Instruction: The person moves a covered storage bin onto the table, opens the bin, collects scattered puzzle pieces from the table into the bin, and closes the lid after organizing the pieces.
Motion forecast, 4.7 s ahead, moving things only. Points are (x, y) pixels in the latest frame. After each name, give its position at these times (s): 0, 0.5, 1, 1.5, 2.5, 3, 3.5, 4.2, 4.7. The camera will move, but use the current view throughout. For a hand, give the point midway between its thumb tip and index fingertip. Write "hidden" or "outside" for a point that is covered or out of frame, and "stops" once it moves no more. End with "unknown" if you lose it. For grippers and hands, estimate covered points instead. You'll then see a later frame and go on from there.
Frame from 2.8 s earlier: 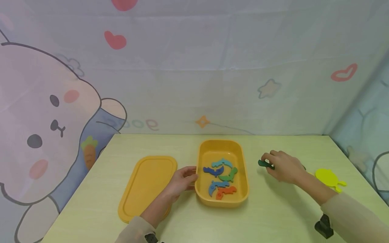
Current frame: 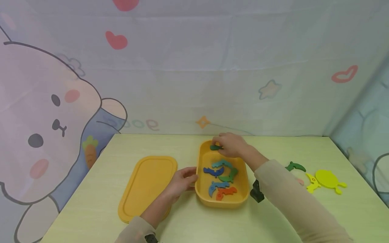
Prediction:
dark green dinosaur puzzle piece: (216, 147) (214, 149) (210, 154) stops
right hand: (213, 147) (211, 148) (210, 144) (211, 144) (226, 154) (238, 158) (252, 162) (267, 168) (275, 173)

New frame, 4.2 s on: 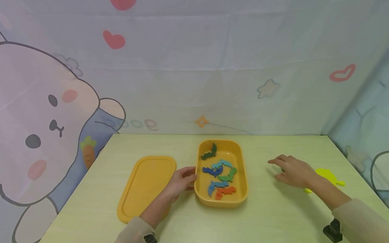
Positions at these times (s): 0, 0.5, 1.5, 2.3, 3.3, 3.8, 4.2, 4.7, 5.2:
pink dinosaur puzzle piece: (291, 173) (291, 173) (283, 175) (283, 176) (275, 164) (266, 158) (259, 153) (251, 148) (239, 150)
right hand: (266, 167) (274, 171) (274, 174) (274, 174) (267, 163) (258, 157) (253, 152) (245, 147) (234, 149)

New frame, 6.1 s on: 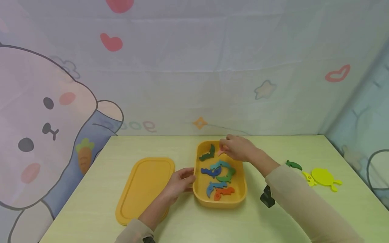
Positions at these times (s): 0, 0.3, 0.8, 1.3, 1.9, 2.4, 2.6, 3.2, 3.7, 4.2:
pink dinosaur puzzle piece: (224, 151) (220, 152) (215, 155) (214, 156) (216, 166) stops
right hand: (219, 150) (216, 152) (211, 154) (210, 154) (213, 153) (218, 153) (221, 153) (240, 149) (250, 150) (263, 154)

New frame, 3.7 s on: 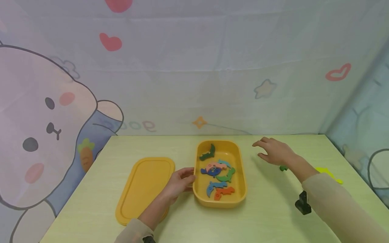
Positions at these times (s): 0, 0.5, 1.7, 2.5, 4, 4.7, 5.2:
green dinosaur puzzle piece: (284, 168) (284, 168) (287, 165) (283, 165) (277, 164) (268, 161) (260, 161)
right hand: (251, 150) (264, 153) (277, 162) (277, 164) (272, 163) (264, 160) (256, 158)

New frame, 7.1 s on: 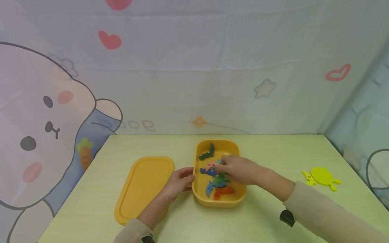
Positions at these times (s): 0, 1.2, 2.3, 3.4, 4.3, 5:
right hand: (218, 172) (214, 172) (244, 162) (274, 159) (291, 166) (296, 173)

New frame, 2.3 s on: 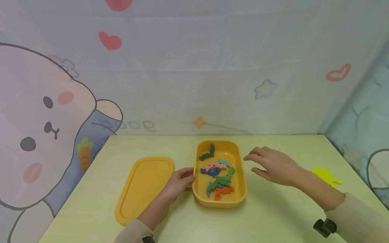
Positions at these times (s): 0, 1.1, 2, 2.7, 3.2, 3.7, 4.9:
small yellow dinosaur puzzle piece: (309, 183) (309, 183) (309, 183) (306, 182) (302, 180) (300, 179) (294, 176)
right hand: (245, 162) (275, 159) (292, 166) (297, 174) (290, 173) (288, 173) (283, 174)

